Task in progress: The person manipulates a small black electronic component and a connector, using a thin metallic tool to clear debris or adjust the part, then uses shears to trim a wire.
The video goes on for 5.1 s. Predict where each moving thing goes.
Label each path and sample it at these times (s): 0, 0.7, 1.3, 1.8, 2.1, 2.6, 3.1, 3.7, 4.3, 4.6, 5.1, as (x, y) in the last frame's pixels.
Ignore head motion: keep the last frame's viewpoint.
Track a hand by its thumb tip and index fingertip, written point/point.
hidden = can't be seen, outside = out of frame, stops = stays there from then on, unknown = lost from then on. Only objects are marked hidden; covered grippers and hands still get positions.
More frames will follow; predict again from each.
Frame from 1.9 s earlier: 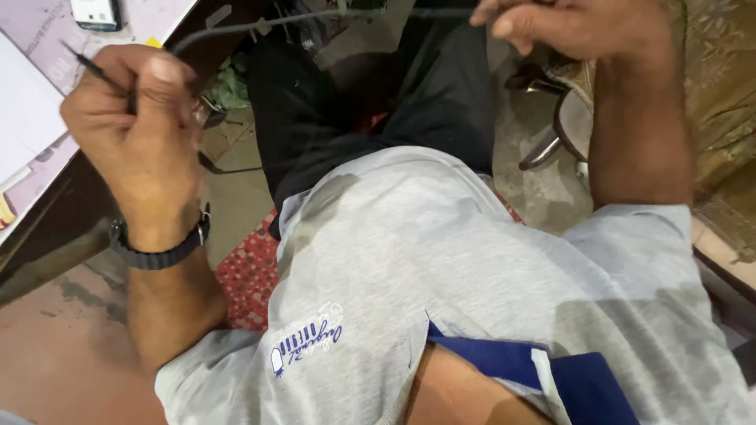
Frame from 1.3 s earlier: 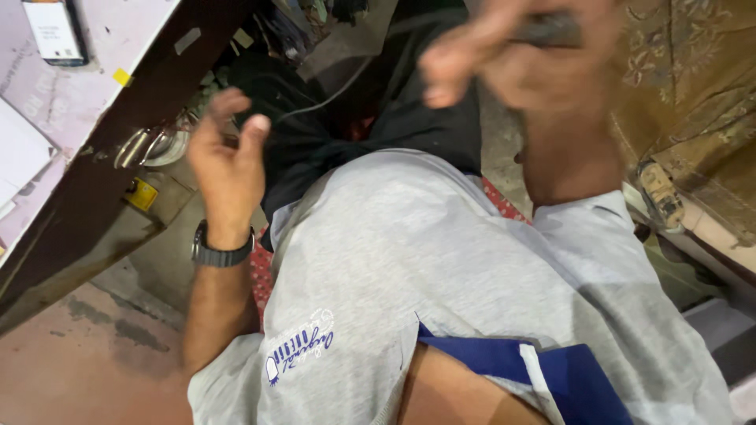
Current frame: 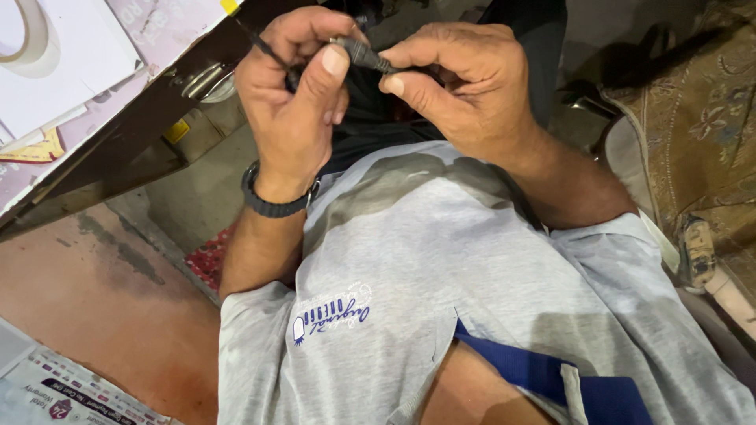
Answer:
black cable with RCA plug: (364, 56) (351, 77) (366, 85) (361, 86) (369, 86) (374, 95) (360, 93) (382, 86) (392, 89) (398, 84) (399, 93)
thin black-handled soldering iron: (287, 73) (286, 100) (296, 106) (300, 100) (302, 101) (307, 116) (320, 116) (322, 122) (352, 132) (369, 135) (350, 125)
left hand: (333, 58)/(339, 32) (343, 92)/(331, 67) (356, 100)/(345, 81) (361, 100)/(346, 75) (365, 102)/(351, 81) (368, 96)/(357, 93) (385, 110)/(369, 80) (380, 97)/(368, 80) (396, 100)/(383, 88) (399, 89)/(389, 83) (400, 93)/(391, 84)
right hand: (385, 80)/(384, 61) (394, 84)/(396, 66) (401, 90)/(396, 77) (394, 90)/(394, 78) (393, 91)/(394, 83) (401, 97)/(399, 92) (387, 89)/(394, 84) (396, 85)/(400, 63) (406, 82)/(412, 84) (408, 76)/(410, 90) (415, 79)/(405, 86)

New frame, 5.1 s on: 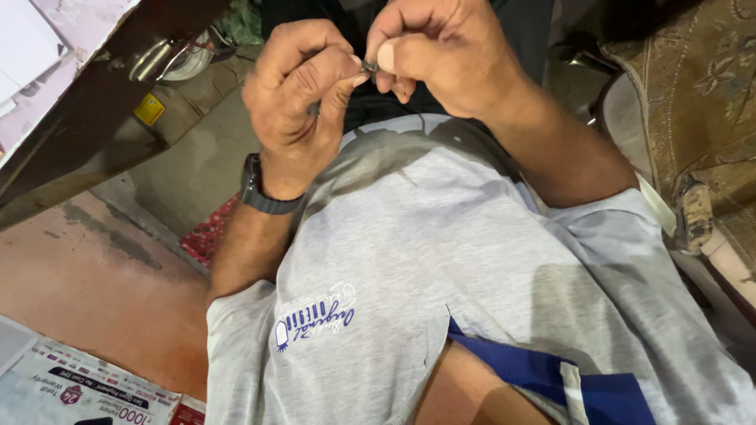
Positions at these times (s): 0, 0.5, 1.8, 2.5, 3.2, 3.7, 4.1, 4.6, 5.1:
black cable with RCA plug: (369, 67) (380, 72) outside outside outside outside outside outside outside
thin black-handled soldering iron: (314, 109) (326, 116) outside outside outside outside outside outside outside
left hand: (370, 67)/(357, 58) (385, 72)/(369, 60) outside outside outside outside outside outside outside
right hand: (387, 48)/(377, 57) (386, 59)/(385, 71) outside outside outside outside outside outside outside

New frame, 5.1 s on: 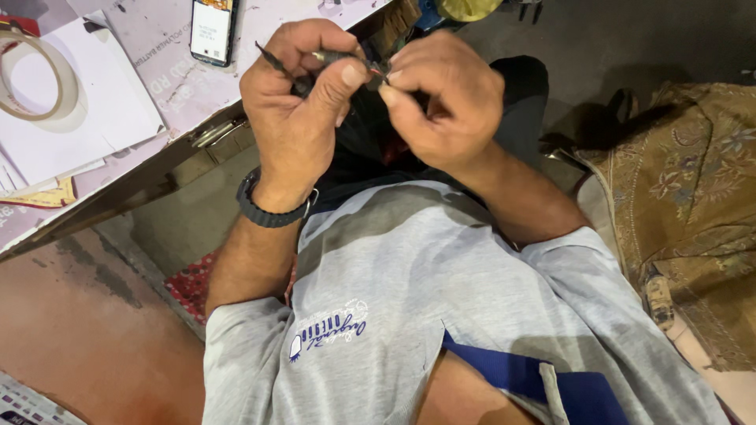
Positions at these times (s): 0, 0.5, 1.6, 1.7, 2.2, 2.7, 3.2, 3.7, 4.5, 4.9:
black cable with RCA plug: (343, 60) (351, 72) (375, 93) (378, 93) (382, 96) (384, 106) (363, 97) (350, 106) (379, 81) (388, 79)
thin black-handled soldering iron: (298, 83) (307, 92) (325, 105) (330, 102) (334, 102) (333, 106) (309, 114) (308, 110) (334, 108) (335, 105)
left hand: (356, 68)/(346, 49) (370, 87)/(359, 56) (381, 108)/(355, 82) (383, 109)/(358, 86) (389, 111)/(362, 87) (392, 117)/(362, 95) (374, 107)/(350, 85) (376, 99)/(350, 58) (381, 100)/(363, 63) (390, 110)/(367, 71)
right hand: (392, 77)/(403, 72) (398, 88)/(385, 68) (391, 99)/(407, 85) (395, 101)/(411, 86) (411, 105)/(425, 90) (420, 116)/(435, 97) (384, 111)/(396, 85) (401, 101)/(398, 103) (372, 100)/(384, 60) (397, 91)/(393, 72)

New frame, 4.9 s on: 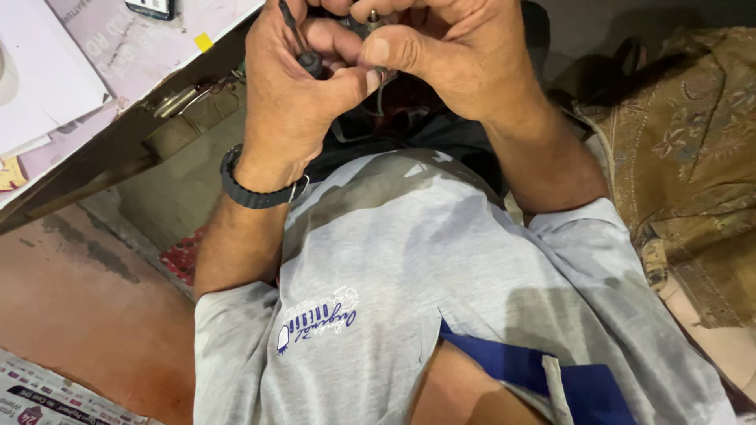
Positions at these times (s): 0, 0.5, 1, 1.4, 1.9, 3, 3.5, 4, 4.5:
black cable with RCA plug: (371, 24) (362, 30) (381, 50) (385, 63) (381, 62) (390, 70) (393, 70) (393, 76) (396, 63)
thin black-handled soldering iron: (308, 59) (282, 49) (293, 59) (321, 67) (300, 65) (305, 69) (306, 66) (305, 85) (309, 89)
left hand: (376, 64)/(345, 14) (339, 40)/outside (345, 45)/(295, 6) (357, 62)/(329, 13) (344, 53)/(301, 25) (349, 60)/(309, 25) (348, 61)/(318, 25) (358, 78)/(319, 39) (376, 80)/(347, 45)
right hand: (380, 40)/(375, 15) (369, 40)/(367, 21) (368, 58)/(375, 35) (383, 68)/(384, 55) (369, 69)/(375, 51) (370, 78)/(379, 52) (375, 77)/(385, 53) (386, 84)/(392, 56) (390, 74)/(391, 48)

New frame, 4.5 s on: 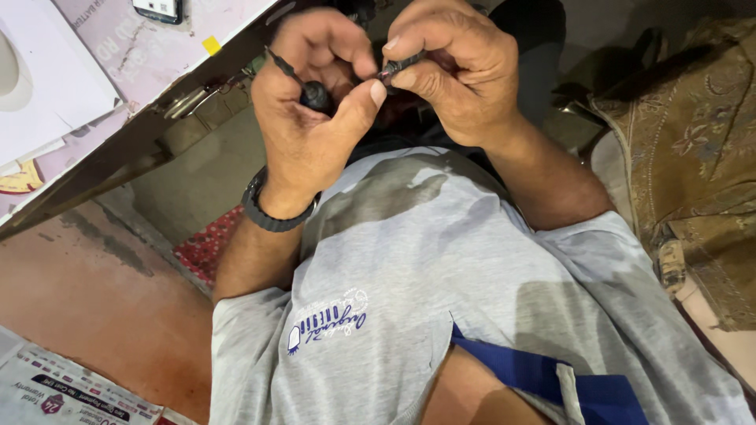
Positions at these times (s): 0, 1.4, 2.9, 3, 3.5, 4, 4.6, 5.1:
black cable with RCA plug: (399, 65) (361, 80) (365, 72) (358, 69) (329, 54) (345, 18) (357, 14) (364, 58)
thin black-handled soldering iron: (311, 92) (310, 99) (318, 126) (306, 118) (263, 72) (290, 67) (296, 81) (303, 70)
left hand: (378, 82)/(349, 48) (374, 101)/(358, 74) (385, 82)/(349, 51) (378, 80)/(346, 51) (347, 76)/(299, 1) (350, 42)/outside (352, 60)/(352, 61) (347, 61)/(343, 71)
right hand: (394, 76)/(395, 49) (391, 70)/(403, 60) (393, 84)/(393, 57) (392, 81)/(397, 48) (389, 79)/(404, 13) (372, 88)/(378, 3) (361, 74)/(390, 7) (362, 78)/(375, 33)

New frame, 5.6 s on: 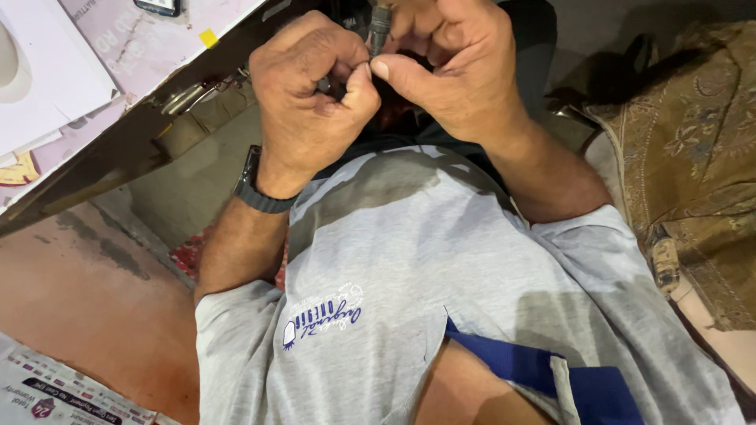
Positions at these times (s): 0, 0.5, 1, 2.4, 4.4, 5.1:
black cable with RCA plug: (379, 26) (384, 43) (384, 44) outside outside outside
thin black-handled soldering iron: (325, 85) (336, 88) (294, 65) hidden hidden hidden
left hand: (367, 64)/(362, 63) (365, 51)/(353, 54) (339, 53)/(351, 60) (353, 27)/(342, 36) outside outside
right hand: (375, 60)/(386, 20) (375, 56)/(376, 31) (381, 51)/(384, 27) (367, 31)/outside unknown

